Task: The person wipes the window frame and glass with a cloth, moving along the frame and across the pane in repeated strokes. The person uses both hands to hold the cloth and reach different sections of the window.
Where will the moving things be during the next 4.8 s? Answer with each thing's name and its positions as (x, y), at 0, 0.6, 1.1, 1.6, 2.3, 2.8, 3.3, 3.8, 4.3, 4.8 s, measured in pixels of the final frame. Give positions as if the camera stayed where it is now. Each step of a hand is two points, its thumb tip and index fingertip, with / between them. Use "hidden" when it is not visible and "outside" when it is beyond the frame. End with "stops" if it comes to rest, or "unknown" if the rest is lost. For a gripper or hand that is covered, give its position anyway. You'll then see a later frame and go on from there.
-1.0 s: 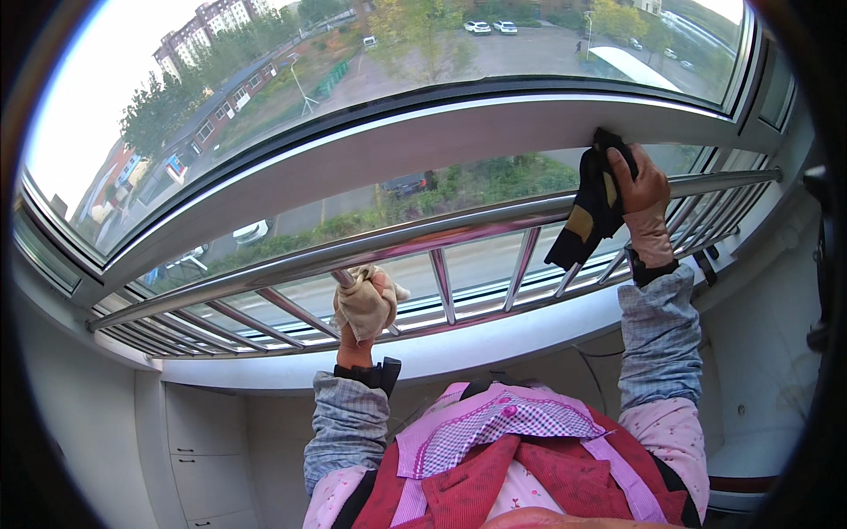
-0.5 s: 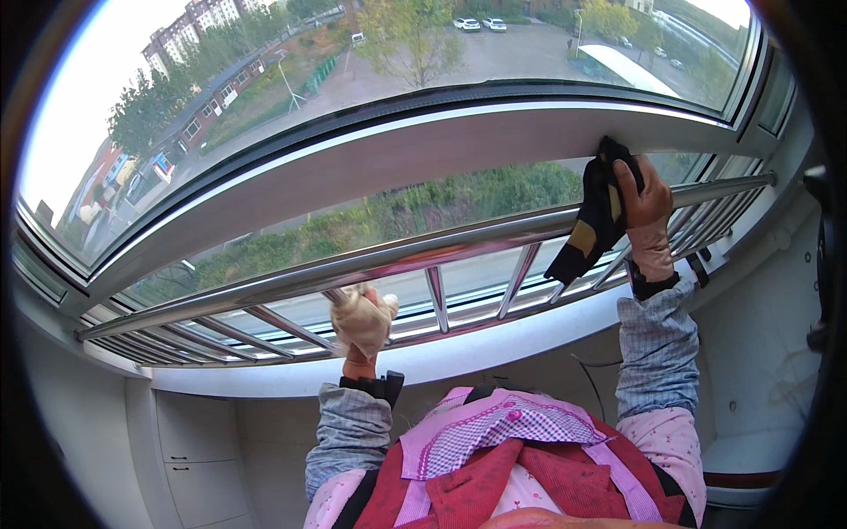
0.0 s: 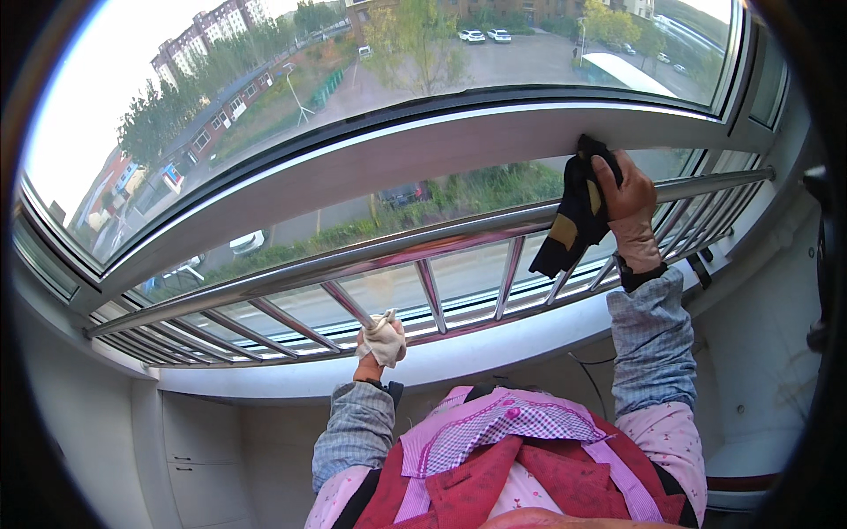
beige cleaning cloth: (383, 340) (340, 307) (373, 330) (366, 357) (292, 305) (342, 348) (305, 367) (261, 338) (254, 370) (294, 295)
black cloth with tan patches: (577, 206) (571, 207) (566, 207) (567, 204) (580, 206) (479, 232) (482, 228) (482, 228) (471, 230) (462, 230)
left hand: (370, 314)/(386, 314) (330, 323)/(334, 303) (374, 311)/(376, 305) (364, 355)/(358, 343) (306, 297)/(283, 281) (327, 330)/(338, 330) (293, 357)/(299, 351) (262, 312)/(251, 312) (221, 343)/(225, 341) (314, 263)/(300, 245)
right hand: (594, 158)/(605, 157) (590, 160)/(603, 163) (588, 163)/(602, 164) (588, 164)/(599, 158) (591, 151)/(601, 149) (475, 172)/(502, 167) (479, 172)/(504, 163) (479, 171)/(506, 161) (472, 173)/(500, 164) (463, 176)/(496, 174)

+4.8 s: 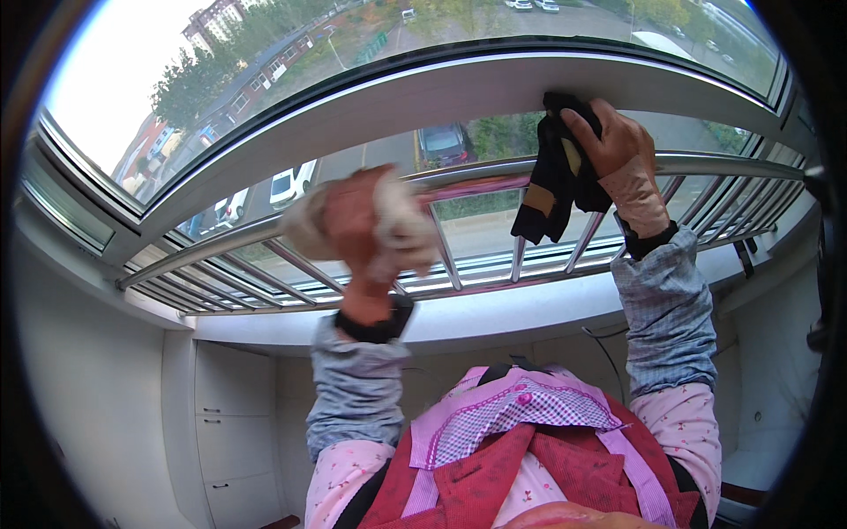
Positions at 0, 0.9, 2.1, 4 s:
beige cleaning cloth: (377, 222) (226, 251) (218, 260) (191, 273)
black cloth with tan patches: (557, 169) (570, 169) (585, 169) (446, 196)
left hand: (402, 190)/(389, 169) (216, 237)/(210, 240) (204, 248)/(208, 248) (186, 251)/(179, 250)
right hand: (564, 115)/(590, 121) (577, 113)/(594, 111) (595, 110)/(610, 106) (432, 130)/(457, 115)

